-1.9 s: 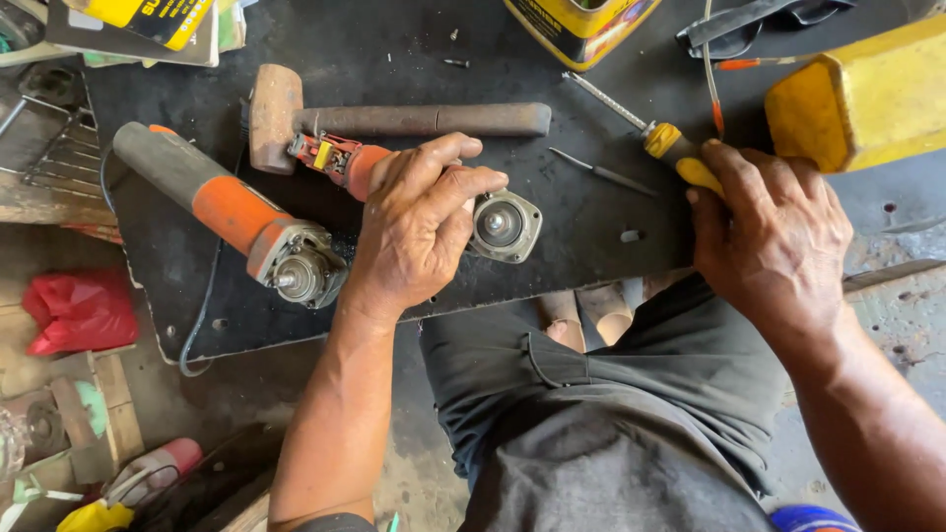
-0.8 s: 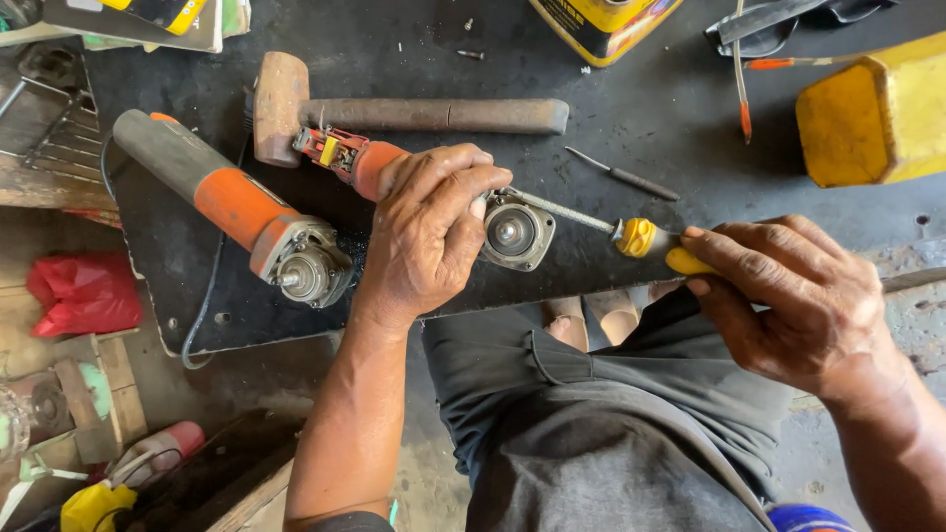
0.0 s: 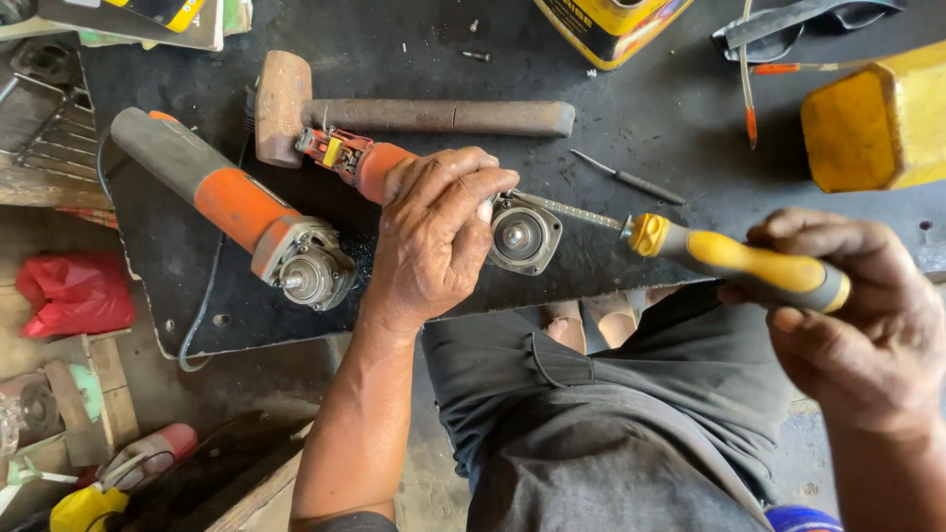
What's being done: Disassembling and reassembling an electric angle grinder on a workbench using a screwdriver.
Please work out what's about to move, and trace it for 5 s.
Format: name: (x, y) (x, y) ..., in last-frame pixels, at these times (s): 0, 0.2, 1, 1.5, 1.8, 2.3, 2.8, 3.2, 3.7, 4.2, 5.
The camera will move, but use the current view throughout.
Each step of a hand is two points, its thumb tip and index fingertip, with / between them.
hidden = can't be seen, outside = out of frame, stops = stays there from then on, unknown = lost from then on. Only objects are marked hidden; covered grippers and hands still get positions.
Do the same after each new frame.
yellow and grey screwdriver: (665, 239) (653, 250) (652, 250) (649, 252) (653, 246) (652, 242) (649, 244) stops
left hand: (482, 203)/(510, 181) (483, 206)/(508, 177) (479, 209)/(495, 160) (478, 206)/(495, 159) (479, 207)/(498, 158) (480, 208)/(498, 159) (470, 208)/(486, 156) (468, 206)/(484, 153) (517, 266)/(524, 219) (521, 257)/(522, 233) (532, 289)/(516, 231)
right hand: (787, 324)/(800, 249) (795, 304)/(760, 273) (761, 285)/(782, 243) (790, 298)/(774, 235) (800, 273)/(772, 249) (786, 253)/(759, 228) (718, 251)/(707, 280) (712, 270)/(716, 251) (681, 286)/(678, 249) (679, 292)/(674, 238) (686, 268)/(690, 231)

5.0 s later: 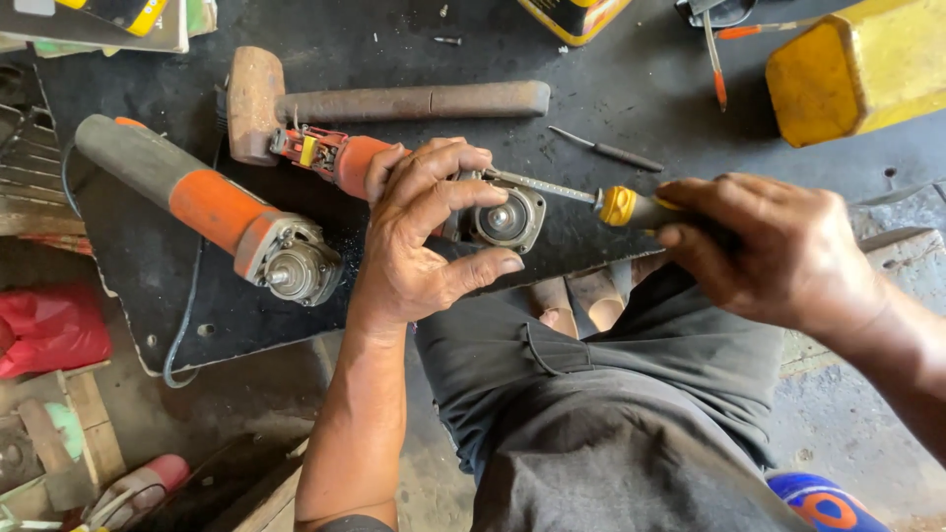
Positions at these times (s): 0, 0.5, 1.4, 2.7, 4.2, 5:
yellow and grey screwdriver: (625, 208) (623, 215) (631, 216) (627, 192) (622, 177) (617, 181)
left hand: (520, 262)/(500, 206) (512, 227)/(502, 204) (543, 206)/(483, 246) (513, 244)/(470, 152) (506, 244)/(463, 152) (509, 243)/(461, 152)
right hand: (667, 229)/(668, 193) (651, 257)/(669, 204) (663, 250)/(679, 205) (665, 216)/(660, 182) (644, 207)/(662, 166) (642, 212)/(647, 176)

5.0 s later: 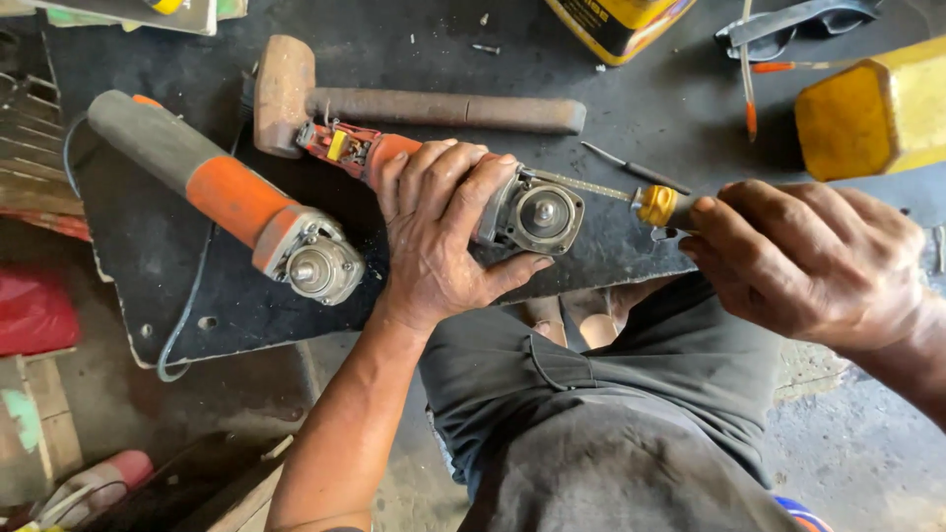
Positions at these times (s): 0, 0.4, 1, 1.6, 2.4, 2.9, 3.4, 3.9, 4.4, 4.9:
yellow and grey screwdriver: (664, 207) (664, 205) (656, 210) (656, 211) (647, 222) (651, 216) (648, 215) (680, 142) (678, 135) (676, 129)
red angle grinder with exposed rear wiring: (438, 177) (439, 181) (436, 173) (432, 185) (435, 189) (433, 183) (432, 188) (437, 194) (430, 191) (425, 192)
left hand: (552, 260)/(507, 166) (552, 262)/(509, 170) (548, 257)/(506, 162) (544, 269)/(500, 175) (546, 269)/(499, 177) (550, 261)/(501, 169) (548, 266)/(501, 174) (533, 255)/(494, 170) (522, 242)/(491, 169) (511, 245)/(482, 168)
right hand: (685, 239)/(697, 204) (692, 227)/(695, 205) (698, 241)/(673, 218) (686, 232)/(690, 191) (676, 259)/(659, 215) (678, 243)/(663, 208) (681, 236)/(647, 196) (695, 162)/(691, 132) (499, 42)/(490, 33) unknown

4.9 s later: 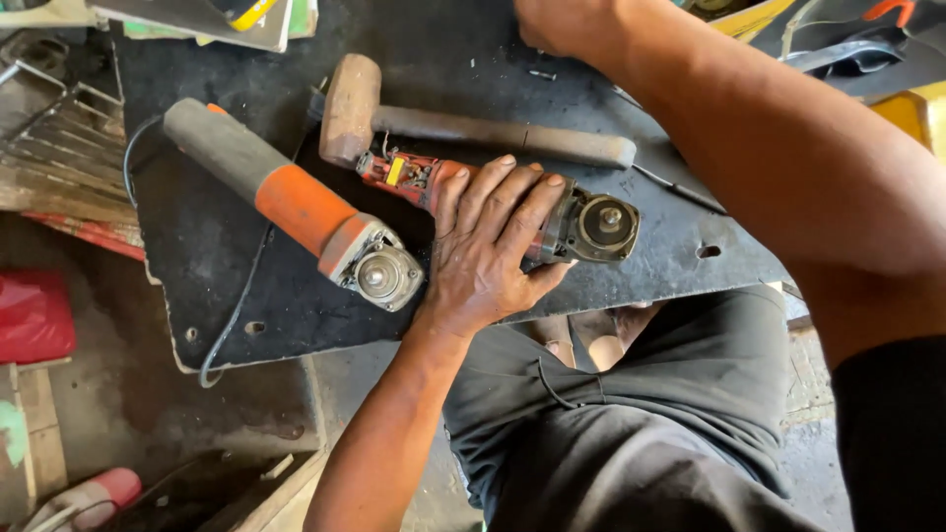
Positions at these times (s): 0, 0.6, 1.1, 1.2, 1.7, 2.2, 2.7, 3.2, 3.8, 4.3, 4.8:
yellow and grey screwdriver: (627, 98) (627, 98) (627, 98) (627, 98) (627, 98) (627, 98) (627, 98) (627, 98) (802, 176) (730, 249) (724, 249)
red angle grinder with exposed rear wiring: (497, 199) (511, 198) (529, 170) (527, 165) (529, 157) (529, 155) (525, 158) stops
small dark screw: hidden (681, 251) (621, 247) (617, 241) (600, 212) (593, 207) (588, 211) stops
left hand: (576, 252)/(555, 179) (584, 264)/(551, 183) (593, 237)/(570, 123) (574, 232)/(569, 116) (580, 217)/(571, 112) (582, 215)/(573, 111) (572, 222)/(574, 115) (599, 228)/(573, 119) (593, 226)/(574, 123) stops

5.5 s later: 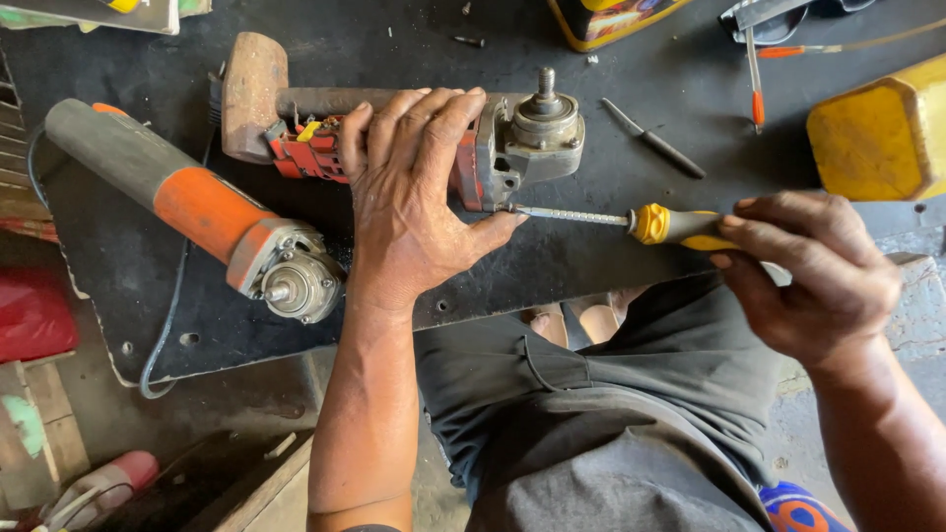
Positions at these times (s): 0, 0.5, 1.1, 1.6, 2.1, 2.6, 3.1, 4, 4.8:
yellow and grey screwdriver: (665, 226) (664, 222) (684, 241) (660, 239) (666, 219) (671, 222) (663, 224) stops
right hand: (717, 245)/(733, 221) (802, 228)/(773, 188) (816, 260)/(773, 239) (796, 252)/(752, 231) (782, 250)/(776, 214) (779, 251)/(770, 221) (777, 253)/(767, 219) (809, 230)/(767, 192) (813, 183)/(774, 173)

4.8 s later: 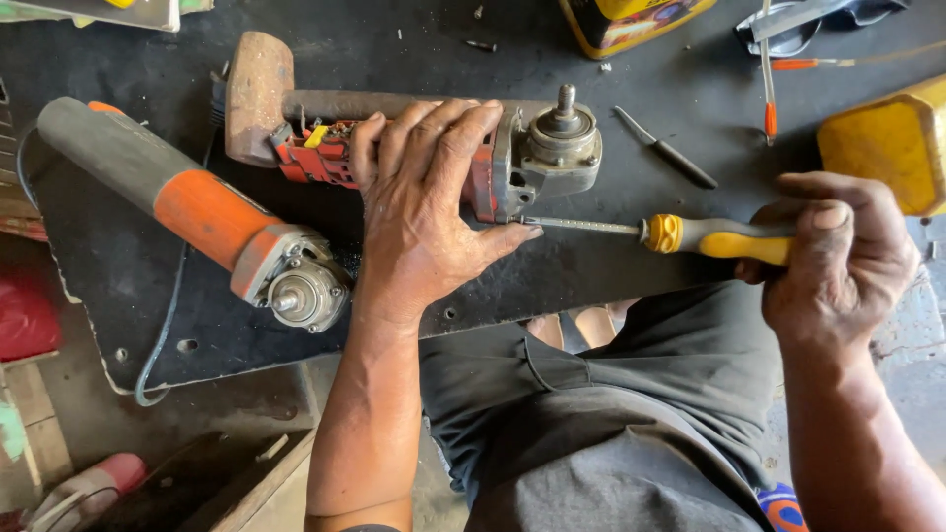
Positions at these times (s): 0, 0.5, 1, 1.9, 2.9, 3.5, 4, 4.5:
right hand: (833, 199)/(790, 187) (816, 221)/(785, 230) (823, 270)/(819, 195) (801, 276)/(814, 205) (833, 237)/(795, 194) (814, 242)/(813, 185) (833, 215)/(775, 200) (813, 242)/(796, 182)

